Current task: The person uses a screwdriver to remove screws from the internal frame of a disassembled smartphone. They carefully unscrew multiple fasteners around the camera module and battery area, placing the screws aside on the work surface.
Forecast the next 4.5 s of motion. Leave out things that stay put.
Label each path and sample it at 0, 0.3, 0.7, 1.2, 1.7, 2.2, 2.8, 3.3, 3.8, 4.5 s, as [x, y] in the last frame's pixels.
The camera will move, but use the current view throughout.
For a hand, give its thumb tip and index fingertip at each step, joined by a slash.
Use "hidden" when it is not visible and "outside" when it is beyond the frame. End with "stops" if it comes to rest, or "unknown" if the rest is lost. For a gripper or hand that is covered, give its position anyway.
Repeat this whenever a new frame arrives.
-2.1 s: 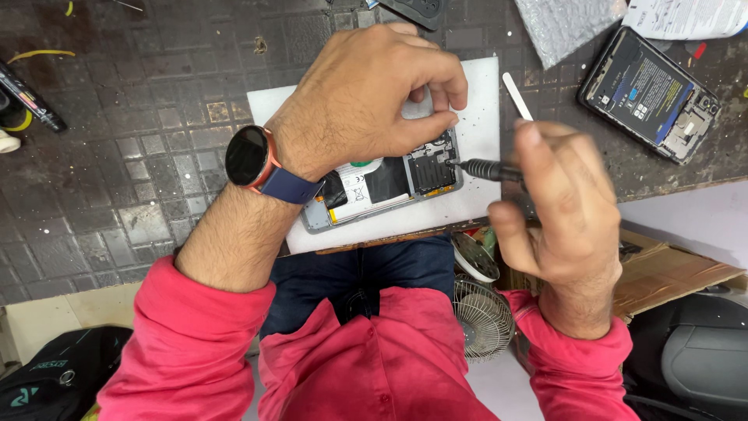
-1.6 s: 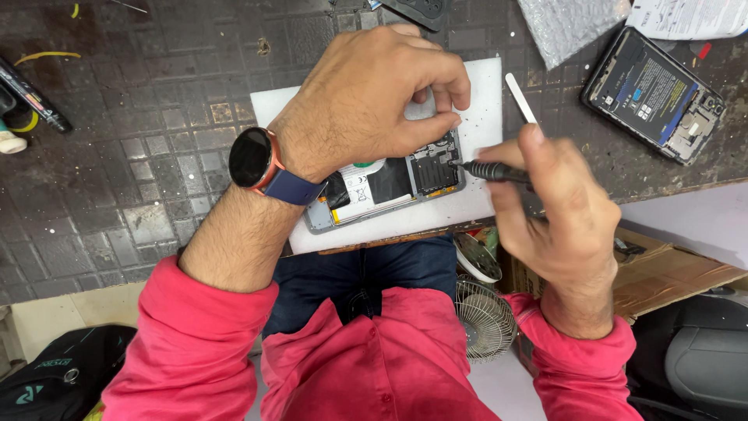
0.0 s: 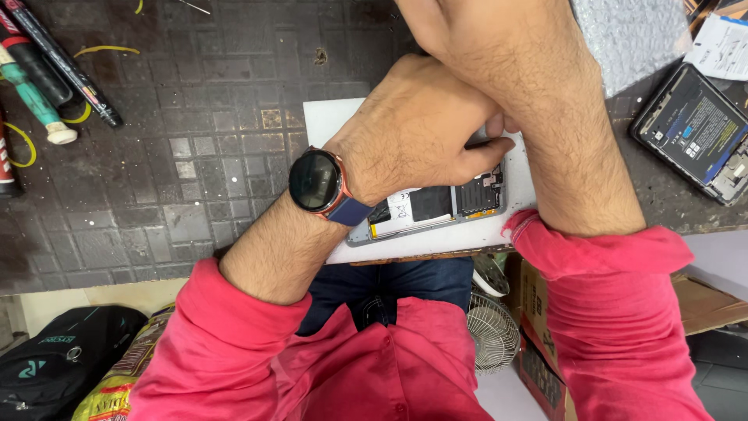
grey metal precision screwdriver: hidden hidden [601, 187] [588, 209] [586, 207] [592, 228] [587, 220] [588, 231] [558, 236] [556, 236]

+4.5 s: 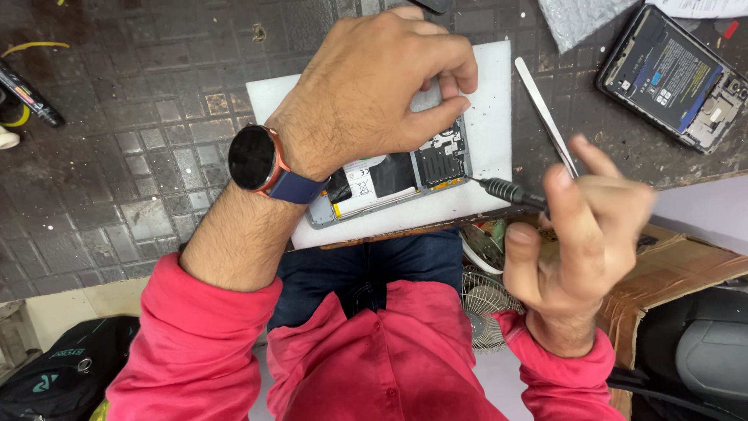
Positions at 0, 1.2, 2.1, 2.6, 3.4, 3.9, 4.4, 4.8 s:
grey metal precision screwdriver: [517, 195] [517, 199] [525, 207] [524, 206] [616, 166] [579, 115] [578, 118] [575, 111]
right hand: [513, 207]/[560, 163] [481, 192]/[561, 170] [483, 189]/[585, 187] [481, 187]/[579, 187] [548, 160]/[713, 163] [524, 99]/[690, 118] [527, 96]/[696, 130] [526, 88]/[696, 122]

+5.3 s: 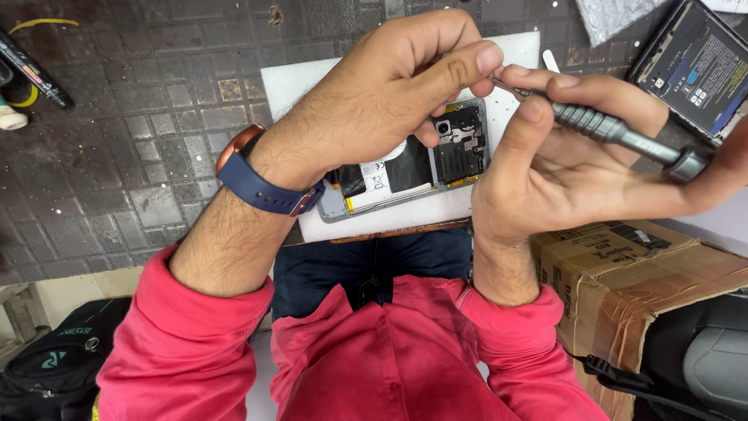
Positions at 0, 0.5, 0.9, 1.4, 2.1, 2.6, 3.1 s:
grey metal precision screwdriver: [601, 126] [605, 119] [601, 120] [620, 94] [570, 77] [568, 76] [534, 99]
tiny phone screw: [489, 77] [486, 79] [474, 82] [497, 101] hidden hidden hidden
left hand: [492, 52]/[481, 89] [491, 55]/[486, 88] [474, 32]/[486, 89] outside/[479, 40] outside/[476, 41] stops
right hand: [544, 85]/outside [541, 82]/[738, 140] [539, 89]/[733, 145] [530, 103]/[721, 97] [489, 104]/[667, 58] [487, 103]/[665, 53] [481, 112]/[621, 55]

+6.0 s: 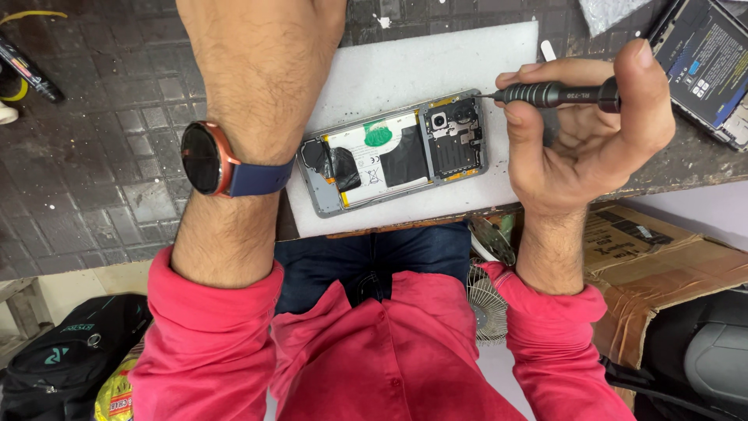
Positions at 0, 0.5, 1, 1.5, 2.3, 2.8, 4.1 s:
grey metal precision screwdriver: [549, 94] [553, 90] [550, 86] [624, 120] [607, 109] [609, 106] [615, 94]
right hand: [505, 104]/[644, 62] [510, 98]/[647, 59] [506, 103]/[655, 52] [553, 113]/outside [533, 94]/[564, 93] [531, 90]/[720, 109] [547, 103]/[735, 115]

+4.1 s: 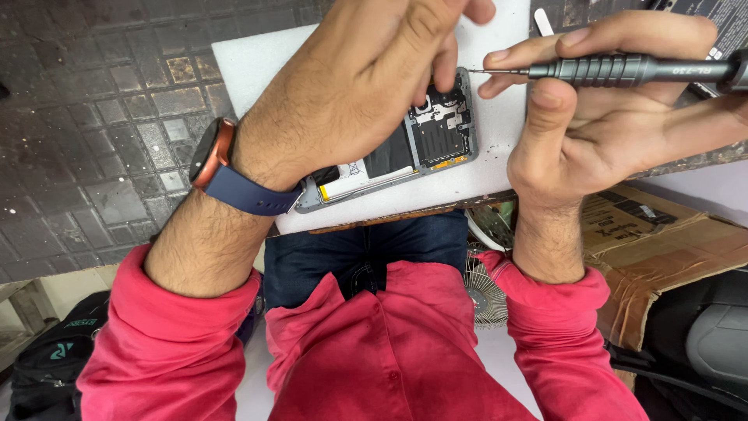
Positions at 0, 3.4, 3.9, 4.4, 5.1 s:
grey metal precision screwdriver: [617, 70] [515, 77] [633, 50] [637, 92] [609, 94]
left hand: outside/[457, 36] outside/[282, 1] outside/[396, 19] [475, 26]/[465, 71] [472, 32]/[468, 49]
right hand: [541, 82]/outside [477, 84]/[595, 32] [585, 68]/outside [577, 79]/outside [542, 78]/[728, 93]

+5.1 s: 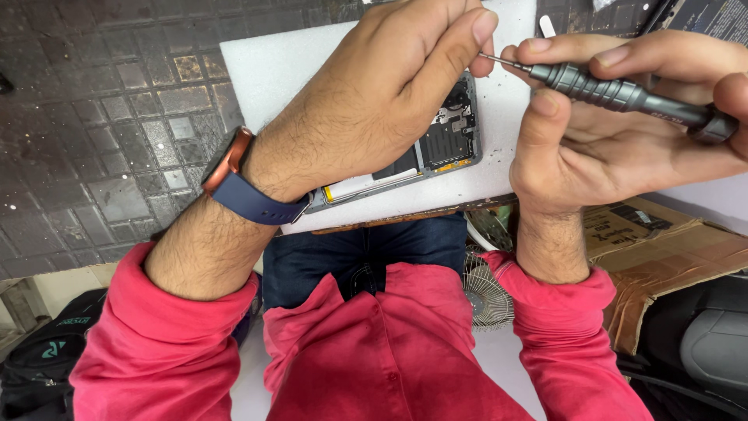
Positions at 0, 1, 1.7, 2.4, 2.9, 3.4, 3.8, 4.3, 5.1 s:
grey metal precision screwdriver: [615, 94] [617, 83] [608, 99] [520, 104] [506, 91] [500, 111] [497, 116] [481, 116] [490, 117]
tiny phone screw: [480, 54] [484, 48] [470, 99] hidden hidden hidden hidden hidden hidden
left hand: [480, 30]/[475, 47] [478, 33]/[468, 46] outside/[455, 29] [426, 9]/[451, 16] [406, 23]/[413, 6] unknown
right hand: [547, 77]/[733, 94] [549, 62]/[712, 71] [516, 104]/[729, 75] [455, 114]/[618, 70] [514, 137]/[572, 45] [510, 138]/[539, 59] [483, 130]/[541, 70] [481, 112]/[498, 65] [482, 110]/[522, 77]

